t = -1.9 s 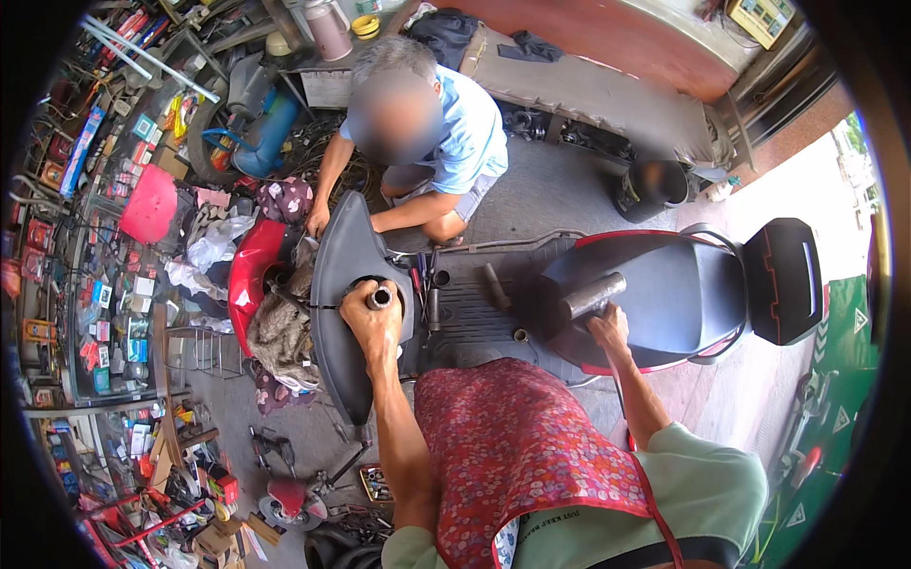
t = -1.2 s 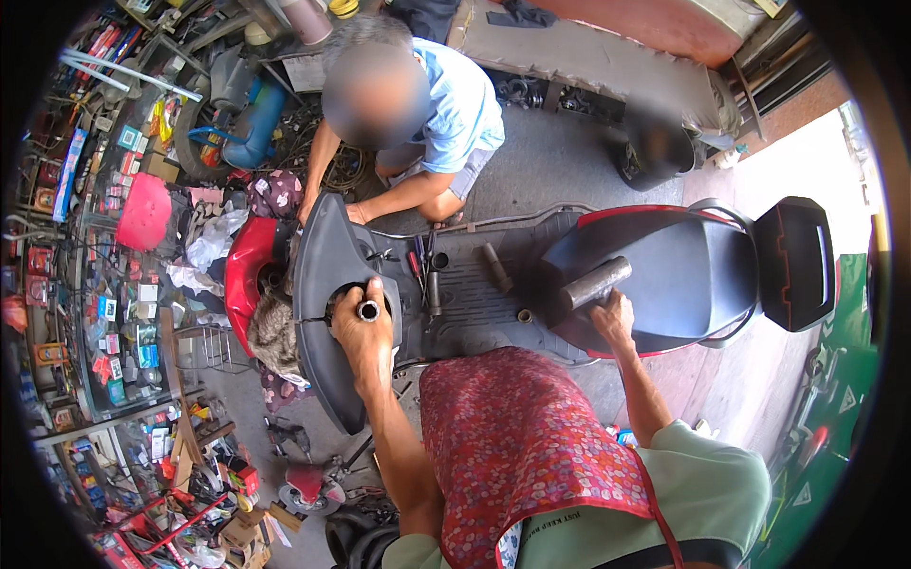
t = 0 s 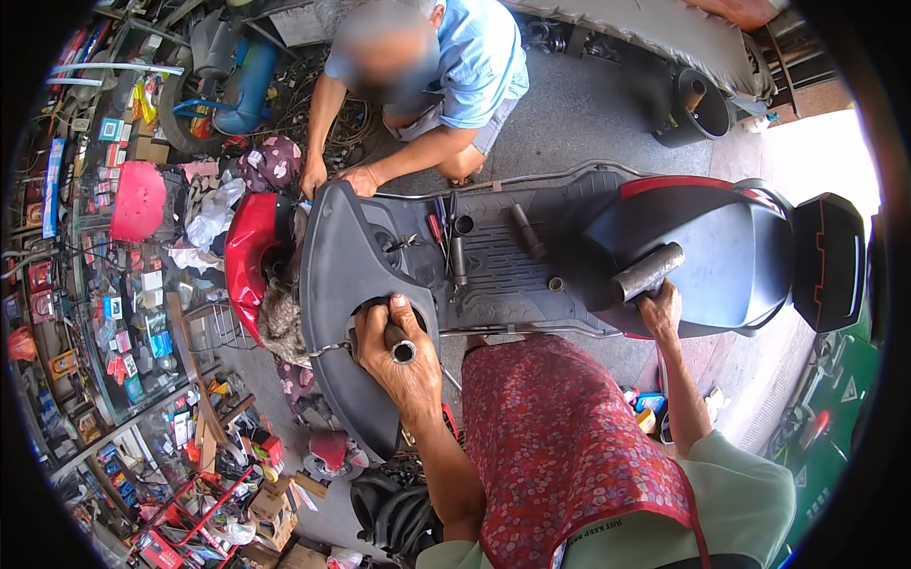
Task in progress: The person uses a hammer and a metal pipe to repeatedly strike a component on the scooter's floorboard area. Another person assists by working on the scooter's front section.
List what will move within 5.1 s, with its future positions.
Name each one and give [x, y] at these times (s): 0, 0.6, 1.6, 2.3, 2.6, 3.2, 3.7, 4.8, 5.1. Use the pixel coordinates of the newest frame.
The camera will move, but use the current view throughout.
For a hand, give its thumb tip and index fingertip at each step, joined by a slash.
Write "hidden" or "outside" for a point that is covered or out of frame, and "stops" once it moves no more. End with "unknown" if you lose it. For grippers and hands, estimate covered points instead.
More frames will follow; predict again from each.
long metal pipe: [399, 346] [392, 387] [382, 352] [387, 342] [385, 338] [384, 366] [392, 350] [383, 342] [384, 337]
left hand: [396, 298]/[396, 318] [368, 353]/[403, 372] [393, 299]/[390, 321] [401, 335]/[388, 317] [396, 332]/[382, 317] [402, 356]/[393, 345] [403, 344]/[397, 329] [399, 326]/[379, 316] [395, 334]/[374, 316]

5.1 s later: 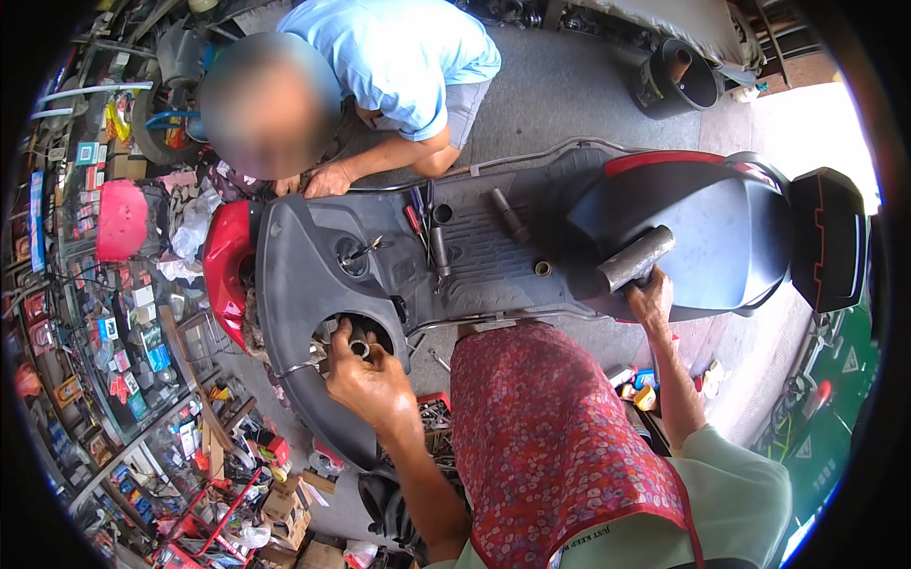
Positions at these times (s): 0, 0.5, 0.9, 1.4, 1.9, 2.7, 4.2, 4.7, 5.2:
long metal pipe: [359, 347] [355, 369] [352, 396] [346, 454] [374, 465] [392, 472] [388, 432] [384, 431] [380, 429]
left hand: [370, 343]/[347, 326] [354, 314]/[352, 322] [356, 338]/[356, 343] [372, 489]/[335, 489] [404, 529]/[364, 532] [433, 534]/[388, 542] [405, 477]/[379, 471] [411, 436]/[396, 449] [405, 440]/[390, 444]

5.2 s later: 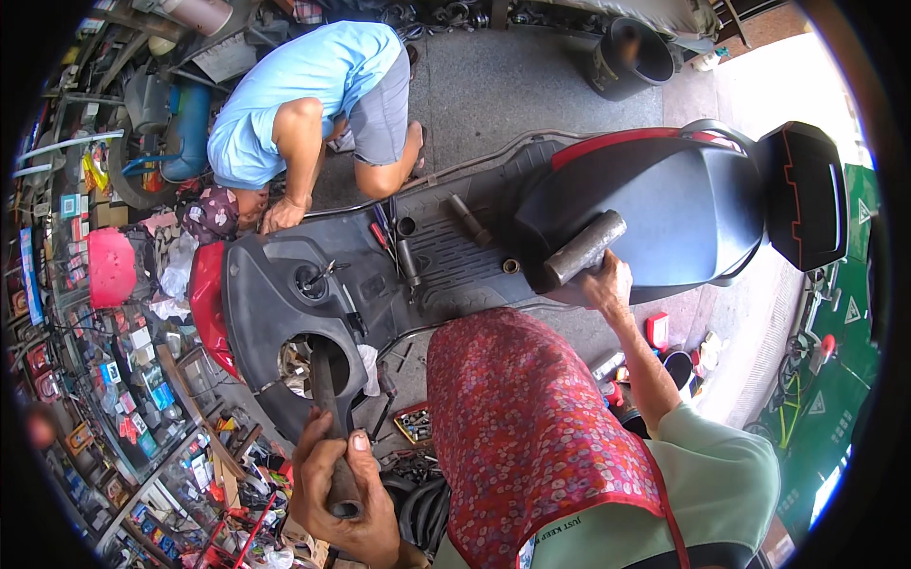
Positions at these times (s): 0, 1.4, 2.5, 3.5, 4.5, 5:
long metal pipe: [332, 431] [295, 432] [339, 400] [349, 392] [341, 382] [346, 337]
hammer with cylindrical steel head: [587, 248] [588, 245] [595, 244] [596, 238] [575, 241] [392, 348]
left hand: [355, 439]/[342, 444] [287, 473]/[274, 483] [347, 385]/[338, 390] [339, 334]/[344, 374] [334, 323]/[333, 361] [339, 301]/[343, 329]
right hand: [586, 269]/[594, 257] [588, 265]/[595, 255] [592, 265]/[600, 257] [595, 263]/[601, 252] [574, 279]/[576, 272] [442, 394]/[427, 349]

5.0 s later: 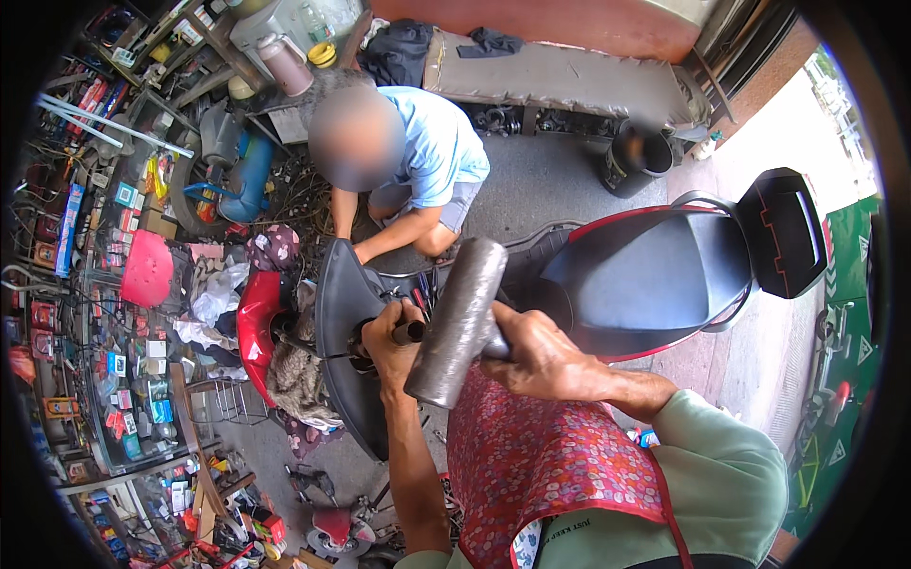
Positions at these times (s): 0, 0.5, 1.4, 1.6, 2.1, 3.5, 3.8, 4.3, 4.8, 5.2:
long metal pipe: [408, 333] [416, 320] [403, 308] [399, 309] [395, 318] [398, 325] [391, 336] [441, 376] [427, 366] [424, 360]
hammer with cylindrical steel head: [457, 321] [630, 255] [578, 320] [580, 307] [595, 283] [597, 286] [596, 284] [606, 295] stops
left hand: [409, 301]/[407, 327] [414, 294]/[407, 318] [400, 286]/[398, 314] [398, 286]/[397, 313] [395, 292]/[393, 317] [398, 293]/[396, 322] [392, 294]/[392, 330] [458, 319]/[441, 355] [464, 331]/[435, 348] [458, 320]/[429, 345]
right hand: [491, 362]/[482, 326] [604, 314]/[606, 254] [584, 355]/[582, 348] [590, 334]/[589, 324] [597, 306]/[603, 297] [603, 305]/[608, 298] [602, 306]/[608, 298] [609, 311]/[614, 308] stops

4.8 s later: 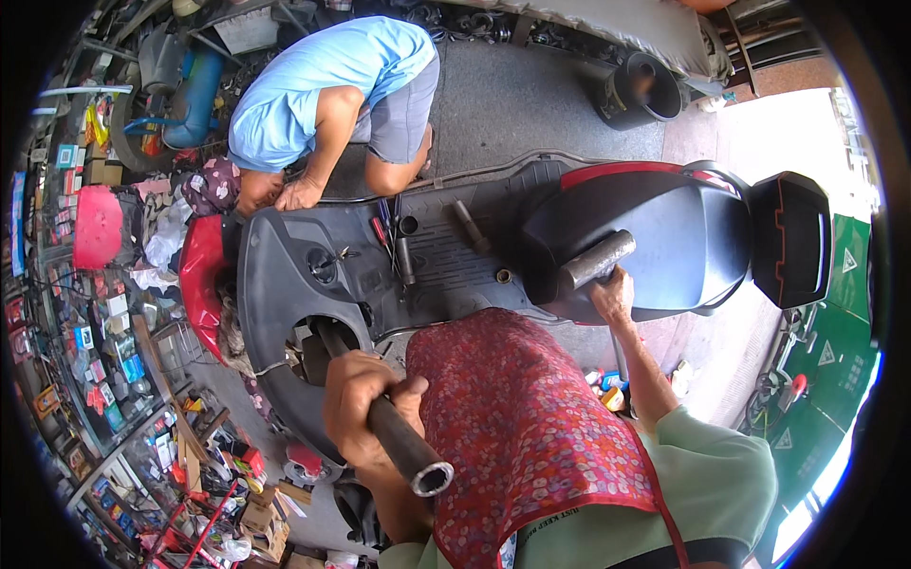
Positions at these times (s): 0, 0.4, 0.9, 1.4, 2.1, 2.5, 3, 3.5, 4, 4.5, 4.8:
long metal pipe: [382, 417] [377, 415] [336, 437] [374, 435] [345, 452] [360, 439] [341, 430] [347, 459] [328, 416] [315, 398] [318, 390]
left hand: [429, 373]/[391, 384] [421, 364]/[383, 383] [358, 461]/[369, 458] [475, 448]/[426, 451] [391, 463]/[375, 448] [392, 415]/[377, 424] [350, 393]/[355, 409] [365, 466]/[375, 458] [312, 362]/[335, 370] [313, 336]/[325, 340] [320, 325]/[332, 349]

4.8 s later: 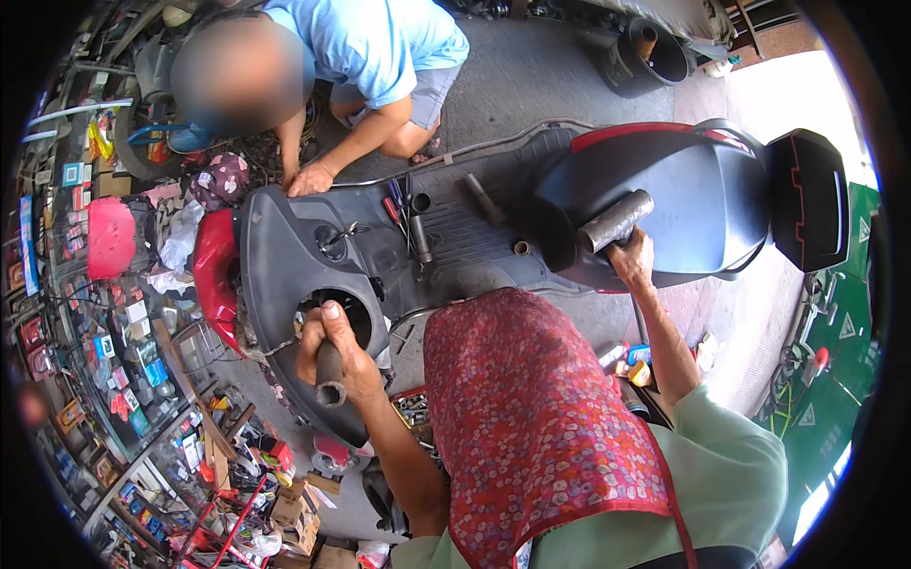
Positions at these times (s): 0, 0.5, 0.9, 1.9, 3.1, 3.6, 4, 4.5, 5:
long metal pipe: [329, 370] [352, 313] [370, 272] [369, 271] [351, 286] [361, 270] [353, 266] [354, 283] [341, 376]
hammer with cylindrical steel head: [615, 222] [549, 239] [401, 304] [508, 292] [536, 326] [399, 322] [383, 281] [553, 235] [608, 177]
left hand: [327, 302]/[342, 327] [348, 273]/[350, 306] [372, 250]/[369, 280] [357, 253]/[361, 273] [348, 259]/[350, 289] [351, 252]/[356, 278] [351, 250]/[364, 276] [351, 255]/[351, 288] [339, 316]/[354, 369]
right hand: [611, 239]/[619, 236] [550, 288]/[543, 257] [448, 354]/[436, 303] [514, 346]/[509, 305] [512, 383]/[509, 334] [436, 372]/[415, 327] [420, 320]/[417, 284] [555, 288]/[553, 259] [612, 206]/[615, 200]

